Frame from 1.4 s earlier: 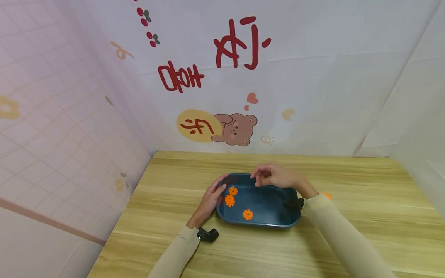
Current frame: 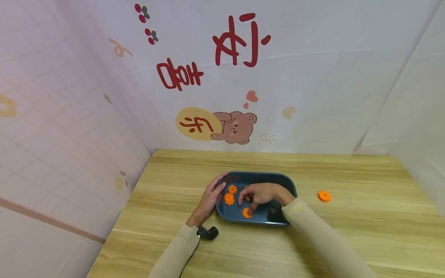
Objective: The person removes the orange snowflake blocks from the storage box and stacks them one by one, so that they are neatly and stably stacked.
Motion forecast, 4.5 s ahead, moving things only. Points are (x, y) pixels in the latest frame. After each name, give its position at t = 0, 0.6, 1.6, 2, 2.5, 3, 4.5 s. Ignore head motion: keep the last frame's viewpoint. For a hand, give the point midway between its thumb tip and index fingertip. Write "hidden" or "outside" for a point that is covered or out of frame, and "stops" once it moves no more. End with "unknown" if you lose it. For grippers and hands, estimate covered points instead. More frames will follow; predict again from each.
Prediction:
orange snowflake block: (247, 212) (247, 213) (247, 210) (245, 205) (247, 200) (249, 190) (272, 178)
right hand: (244, 212) (245, 214) (248, 212) (246, 208) (245, 203) (249, 192) (272, 183)

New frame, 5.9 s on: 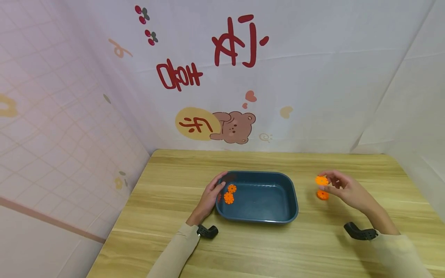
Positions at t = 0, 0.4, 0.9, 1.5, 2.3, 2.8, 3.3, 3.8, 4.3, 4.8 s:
orange snowflake block: (322, 181) (326, 187) (325, 191) (324, 192) stops
right hand: (322, 184) (327, 190) (325, 195) (324, 195) (324, 195) (324, 195) (320, 183) (294, 172) (261, 174) (237, 191)

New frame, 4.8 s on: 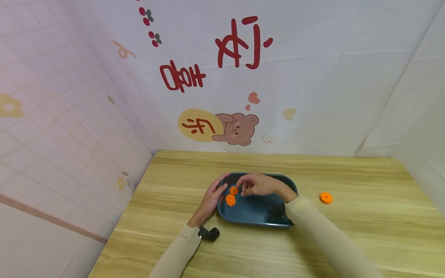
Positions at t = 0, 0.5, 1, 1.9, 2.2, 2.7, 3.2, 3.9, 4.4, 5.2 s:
orange snowflake block: (231, 199) (231, 199) (232, 199) (240, 193) (247, 190) (258, 182) (272, 180) (302, 179) (322, 188) (329, 194)
right hand: (239, 193) (230, 199) (232, 202) (239, 195) (245, 190) (257, 186) (271, 183) (303, 183) (322, 190) (329, 196)

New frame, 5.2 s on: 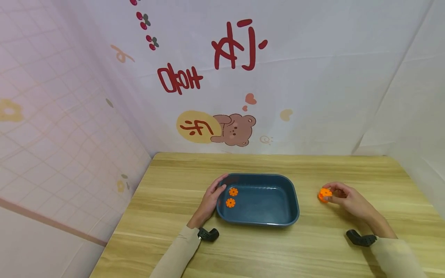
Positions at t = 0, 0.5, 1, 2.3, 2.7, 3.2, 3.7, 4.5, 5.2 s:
right hand: (327, 195) (324, 196) (324, 197) (320, 186) (296, 174) (260, 177) (239, 189) (233, 194) (236, 199)

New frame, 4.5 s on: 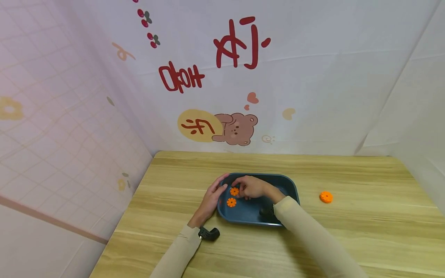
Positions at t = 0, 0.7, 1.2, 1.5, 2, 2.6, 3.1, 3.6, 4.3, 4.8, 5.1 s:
orange snowflake block: (234, 192) (236, 197) (235, 201) (234, 202) (242, 193) (250, 187) (258, 185) (267, 184) (303, 181) (321, 187) (326, 191)
right hand: (234, 194) (237, 199) (237, 201) (236, 201) (241, 191) (249, 187) (255, 188) (267, 188) (303, 184) (321, 190) (326, 194)

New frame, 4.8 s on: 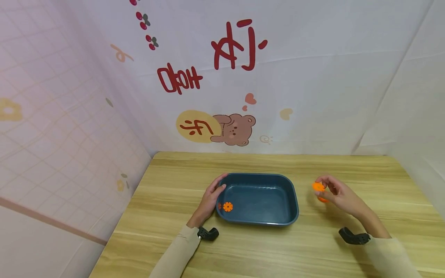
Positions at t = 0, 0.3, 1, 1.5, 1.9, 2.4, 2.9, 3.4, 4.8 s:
orange snowflake block: (318, 187) (323, 191) (325, 194) (325, 194) (325, 193) (324, 193) stops
right hand: (318, 190) (323, 194) (325, 197) (325, 196) (325, 197) (324, 197) (326, 195) (322, 187) (241, 197)

